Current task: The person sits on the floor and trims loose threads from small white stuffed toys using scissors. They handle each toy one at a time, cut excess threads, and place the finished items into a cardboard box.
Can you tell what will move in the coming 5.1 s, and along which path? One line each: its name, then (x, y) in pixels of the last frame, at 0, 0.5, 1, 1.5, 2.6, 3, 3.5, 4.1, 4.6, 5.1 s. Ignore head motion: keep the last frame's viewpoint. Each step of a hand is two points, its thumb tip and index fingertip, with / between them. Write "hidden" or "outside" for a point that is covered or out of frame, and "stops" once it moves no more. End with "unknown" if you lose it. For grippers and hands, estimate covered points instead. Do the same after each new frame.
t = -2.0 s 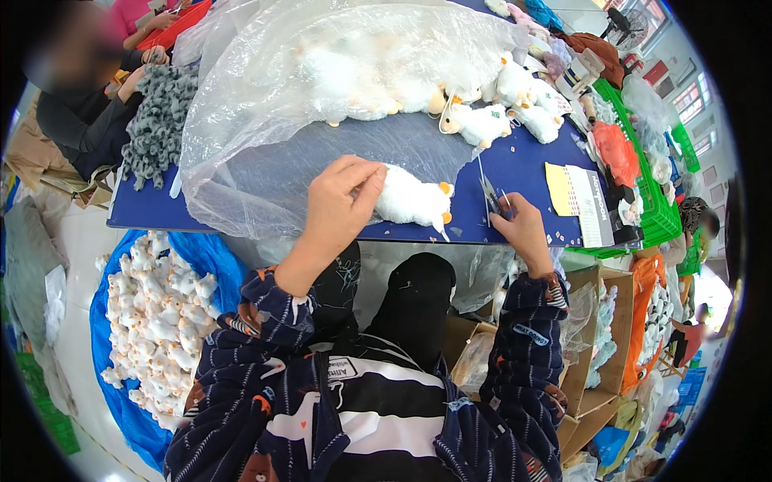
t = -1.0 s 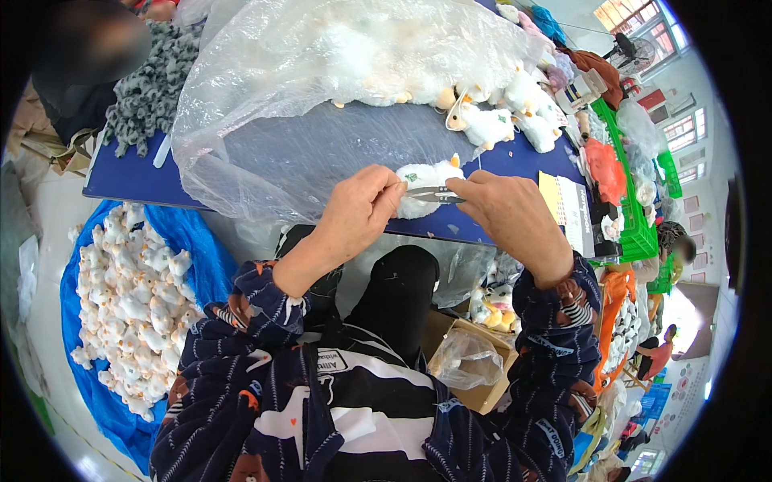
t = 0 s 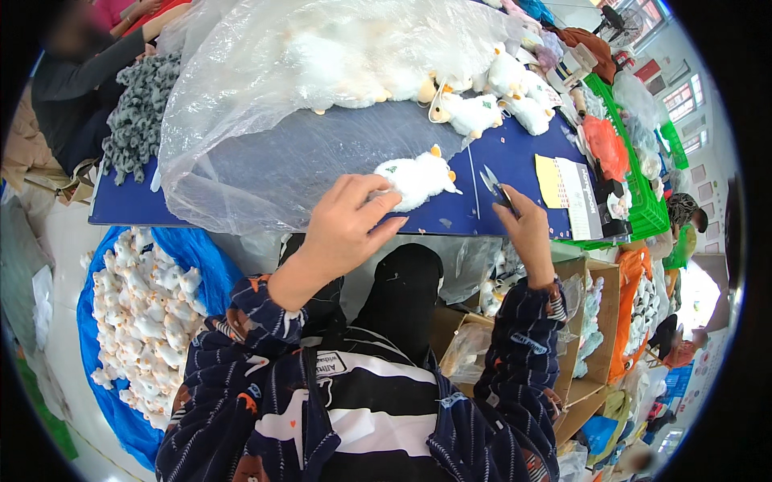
metal thread snips: (498, 190) (421, 222) (501, 198) (508, 202) stops
white plush alpaca toy: (415, 180) (415, 181) (423, 176) (371, 192) (390, 115) stops
white plush alpaca toy: hidden hidden hidden hidden (375, 177) (392, 193) (393, 196) (375, 182) (383, 176) (396, 170)
left hand: (390, 216)/(393, 197) (376, 195)/(376, 195) (404, 193)/(399, 164) (347, 206)/(342, 181) (379, 191)/(377, 165) (398, 218)/(392, 180) (397, 206)/(387, 177) (385, 168)/(381, 163) (373, 203)/(367, 180) (381, 204)/(380, 193)
right hand: (497, 207)/(503, 187) (428, 235)/(426, 210) (503, 211)/(515, 195) (384, 200)/(403, 162) (407, 224)/(413, 213) (413, 207)/(419, 182) (424, 176)/(415, 173) (390, 286)/(383, 263) (393, 208)/(400, 194) (401, 205)/(411, 194)

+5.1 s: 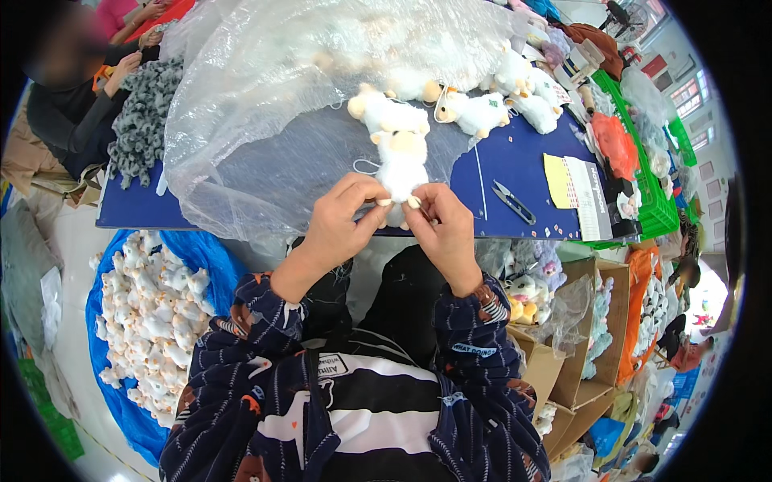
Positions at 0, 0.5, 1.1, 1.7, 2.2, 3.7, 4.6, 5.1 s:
white plush alpaca toy: (401, 172) (401, 180) (397, 181) (392, 182) (394, 178) (380, 177) (389, 206) (386, 202)
left hand: (386, 207)/(384, 196) (394, 218)/(387, 184) (391, 221)/(384, 190) (393, 204)/(377, 178) (365, 225)/(367, 204) (383, 191)/(384, 168) (385, 216)/(390, 196) (386, 254)/(377, 192)
right hand: (406, 207)/(416, 196) (413, 215)/(426, 216) (449, 188)/(447, 195) (472, 214)/(479, 198) (391, 229)/(402, 211) (420, 256)/(425, 255) (392, 264)/(394, 264) (418, 249)/(436, 217)

